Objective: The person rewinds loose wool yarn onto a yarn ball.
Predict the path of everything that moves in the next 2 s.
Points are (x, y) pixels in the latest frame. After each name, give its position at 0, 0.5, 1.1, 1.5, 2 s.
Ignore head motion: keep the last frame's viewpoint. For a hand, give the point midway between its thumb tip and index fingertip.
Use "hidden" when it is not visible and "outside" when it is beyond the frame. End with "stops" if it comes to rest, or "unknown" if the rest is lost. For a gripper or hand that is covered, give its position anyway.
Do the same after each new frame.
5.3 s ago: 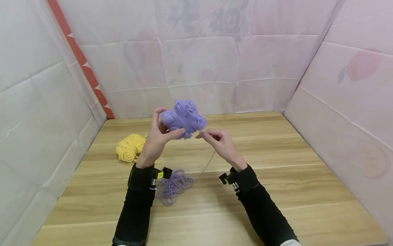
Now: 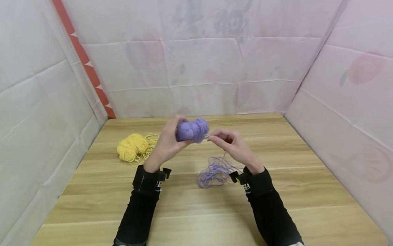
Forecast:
purple yarn ball: (193, 131) (206, 149) (200, 134) (179, 116) (169, 116)
left hand: (196, 133) (210, 151) (200, 137) (179, 119) (172, 118)

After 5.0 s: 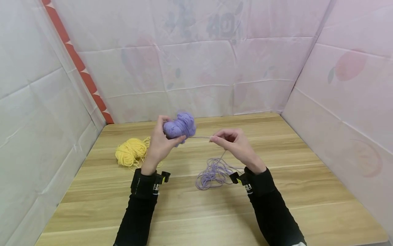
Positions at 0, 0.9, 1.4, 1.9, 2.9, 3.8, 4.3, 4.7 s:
purple yarn ball: (180, 127) (205, 153) (203, 153) (194, 138) (185, 129) (207, 156) (200, 144) (190, 131)
left hand: (184, 130) (208, 156) (206, 155) (195, 139) (190, 132) (210, 158) (201, 146) (191, 132)
right hand: (219, 141) (217, 141) (214, 142) (212, 146) (214, 144) (216, 141) (212, 143) (211, 145)

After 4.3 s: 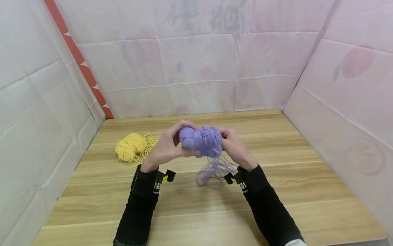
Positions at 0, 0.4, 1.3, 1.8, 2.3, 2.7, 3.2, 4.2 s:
purple yarn ball: (202, 141) (192, 127) (186, 125) (200, 141) (205, 147) (200, 138) (185, 119) (197, 134)
left hand: (203, 143) (193, 128) (190, 126) (202, 142) (208, 149) (202, 140) (185, 119) (201, 135)
right hand: (214, 139) (213, 142) (217, 139) (221, 133) (218, 132) (217, 136) (212, 139) (219, 140)

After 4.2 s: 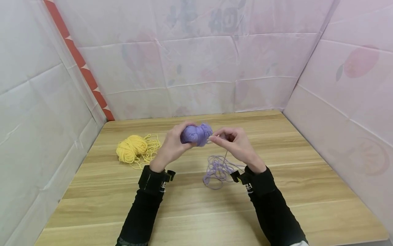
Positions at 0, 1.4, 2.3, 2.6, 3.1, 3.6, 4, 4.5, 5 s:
purple yarn ball: (196, 135) (201, 138) (187, 124) (186, 124) (193, 137) (188, 129) (183, 121) (179, 118) (184, 117)
left hand: (201, 136) (200, 138) (185, 124) (185, 124) (194, 136) (190, 130) (182, 125) (178, 117) (183, 115)
right hand: (219, 141) (218, 139) (217, 140) (218, 139) (225, 131) (219, 135) (209, 143) (199, 154) (198, 152)

